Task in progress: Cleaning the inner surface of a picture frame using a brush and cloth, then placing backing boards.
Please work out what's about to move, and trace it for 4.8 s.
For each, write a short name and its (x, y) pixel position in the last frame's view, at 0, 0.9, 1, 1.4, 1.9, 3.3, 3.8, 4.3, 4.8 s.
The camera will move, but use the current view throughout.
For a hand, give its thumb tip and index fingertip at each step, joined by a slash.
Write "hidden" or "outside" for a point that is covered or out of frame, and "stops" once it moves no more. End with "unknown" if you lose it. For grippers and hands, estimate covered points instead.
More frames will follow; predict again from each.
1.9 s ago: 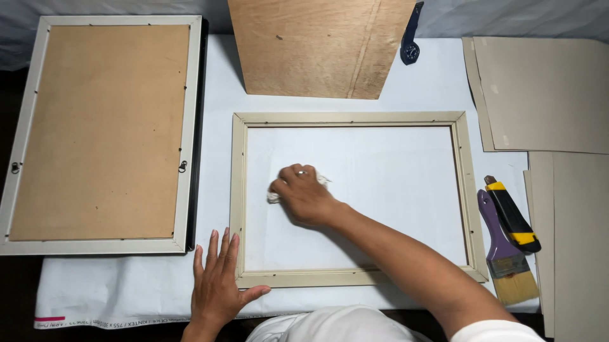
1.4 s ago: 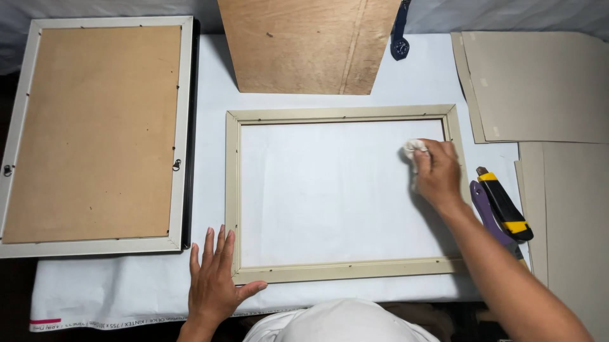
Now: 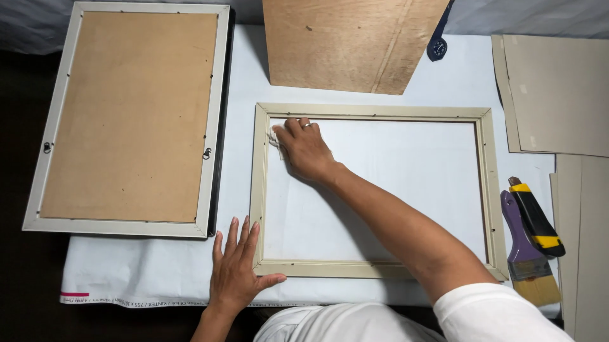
white cloth: (277, 142) (314, 170) (294, 134) (322, 128) (431, 145) (411, 206) (545, 162) (561, 167) (561, 167)
purple-handled paintbrush: (524, 252) (524, 252) (524, 252) (524, 252) (524, 252) (524, 252) (524, 252) (557, 218) (491, 209)
left hand: (288, 281)/(255, 226) (314, 171)/(303, 153) (299, 147)/(286, 133) (328, 144)/(325, 122) (448, 155)/(459, 137) (402, 209)/(395, 198) (271, 197)/(247, 177) (265, 197)/(250, 174) (261, 196)/(249, 175)
right hand: (282, 146)/(277, 132) (395, 181)/(394, 164) (443, 159)/(452, 143) (475, 154)/(482, 135) (469, 158)/(475, 137) (405, 221)/(415, 182) (542, 189)/(550, 176) (550, 213)/(555, 215) (485, 216)/(486, 213)

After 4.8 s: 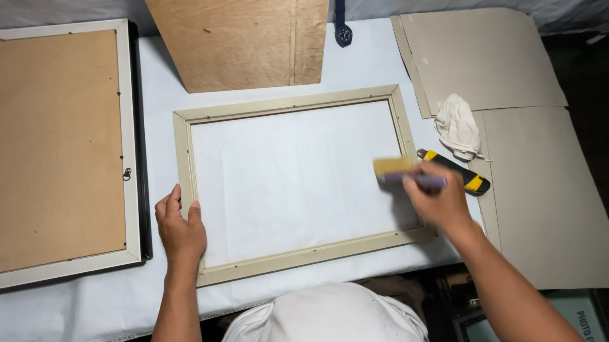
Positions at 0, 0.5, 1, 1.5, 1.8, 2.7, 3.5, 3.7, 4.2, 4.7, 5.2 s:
purple-handled paintbrush: (407, 175) (360, 99) (365, 213) (303, 243) (283, 172) (193, 138) (191, 125) (273, 109) (413, 92) (443, 199) (247, 130)
left hand: (194, 206)/(178, 187) (195, 207)/(180, 188) (197, 205)/(182, 186) (195, 204)/(181, 186) (197, 205)/(183, 186) (179, 206)/(172, 185) (201, 204)/(185, 179) (202, 205)/(186, 180) (202, 209)/(187, 184) (203, 209)/(186, 183) (192, 206)/(186, 184)
right hand: (405, 182)/(405, 179) (358, 112)/(360, 104) (364, 207)/(367, 205) (305, 250)/(311, 245) (288, 174)/(293, 176) (207, 155)/(204, 140) (205, 131)/(204, 120) (281, 116)/(279, 104) (413, 101)/(411, 97) (443, 209)/(439, 205) (256, 135)/(256, 123)

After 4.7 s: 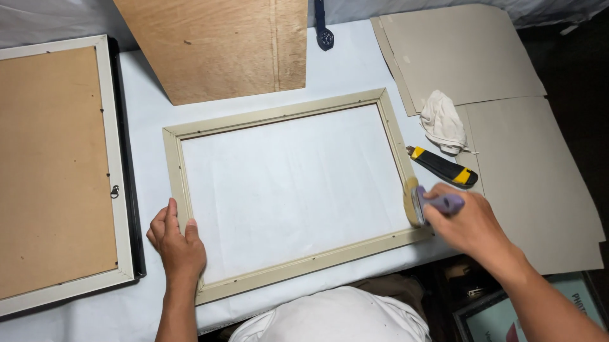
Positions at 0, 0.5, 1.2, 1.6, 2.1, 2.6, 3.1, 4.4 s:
purple-handled paintbrush: (428, 202) (236, 142) (216, 276) (379, 226) (228, 235) (417, 197) (292, 187) (222, 165)
right hand: (432, 209)/(428, 205) (238, 148)/(237, 135) (216, 278)/(219, 273) (384, 229)/(376, 224) (237, 242)/(230, 229) (409, 201)/(410, 195) (301, 193)/(296, 184) (232, 171)/(228, 159)

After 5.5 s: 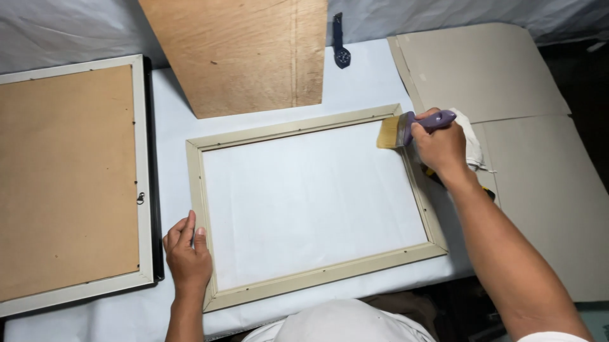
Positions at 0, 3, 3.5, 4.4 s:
purple-handled paintbrush: (410, 127) hidden (460, 220) (460, 220)
gray cardboard sheet: (552, 204) (455, 147) (304, 201) (313, 193)
left hand: (201, 232)/(193, 214) (298, 145)/(283, 120) (199, 215)/(190, 206) (213, 215)/(200, 206)

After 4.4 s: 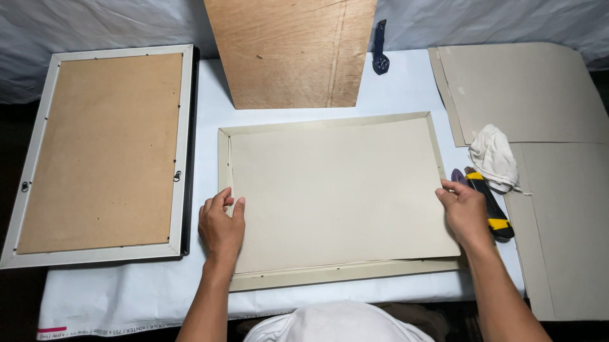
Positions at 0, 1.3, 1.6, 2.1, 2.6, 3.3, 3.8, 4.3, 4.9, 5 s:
gray cardboard sheet: (339, 193) (344, 147) (337, 198) (343, 196) (333, 197) (335, 200) stops
left hand: (241, 204)/(230, 193) (211, 155)/(203, 146) (232, 196)/(226, 188) (227, 198)/(224, 189) (226, 200)/(221, 190) (227, 205)/(224, 192) (229, 204)/(226, 192) (235, 204)/(228, 191) (235, 209)/(224, 192) (236, 210)/(222, 193)
right hand: (440, 193)/(442, 182) (476, 157)/(476, 150) (448, 196)/(446, 193) (455, 198)/(455, 203) (441, 203)/(440, 207) (440, 198)/(443, 177) (437, 197)/(440, 177) (434, 198)/(435, 181) (435, 216)/(437, 196) (435, 217)/(439, 196)

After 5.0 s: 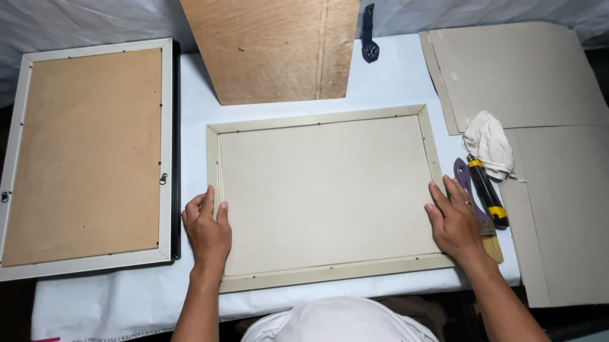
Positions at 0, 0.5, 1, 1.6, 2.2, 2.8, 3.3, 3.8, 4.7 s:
plywood board: (276, 46) (276, 46) (276, 46) (276, 46) (276, 46) (276, 46) (276, 46) outside (351, 148)
left hand: (225, 204)/(211, 187) (232, 215)/(213, 197) (236, 235)/(216, 211) (307, 142)/(293, 120) (245, 129)/(241, 126) (242, 138)/(234, 136) (214, 156)/(211, 155) (211, 43)/(183, 28) (209, 187)/(214, 176)
right hand: (428, 204)/(431, 183) (435, 214)/(438, 189) (434, 223)/(440, 196) (308, 148)/(316, 121) (389, 123)/(392, 120) (392, 121)/(397, 120) (415, 142)/(421, 143) (353, 15)/(368, 1) (402, 250)/(404, 219)

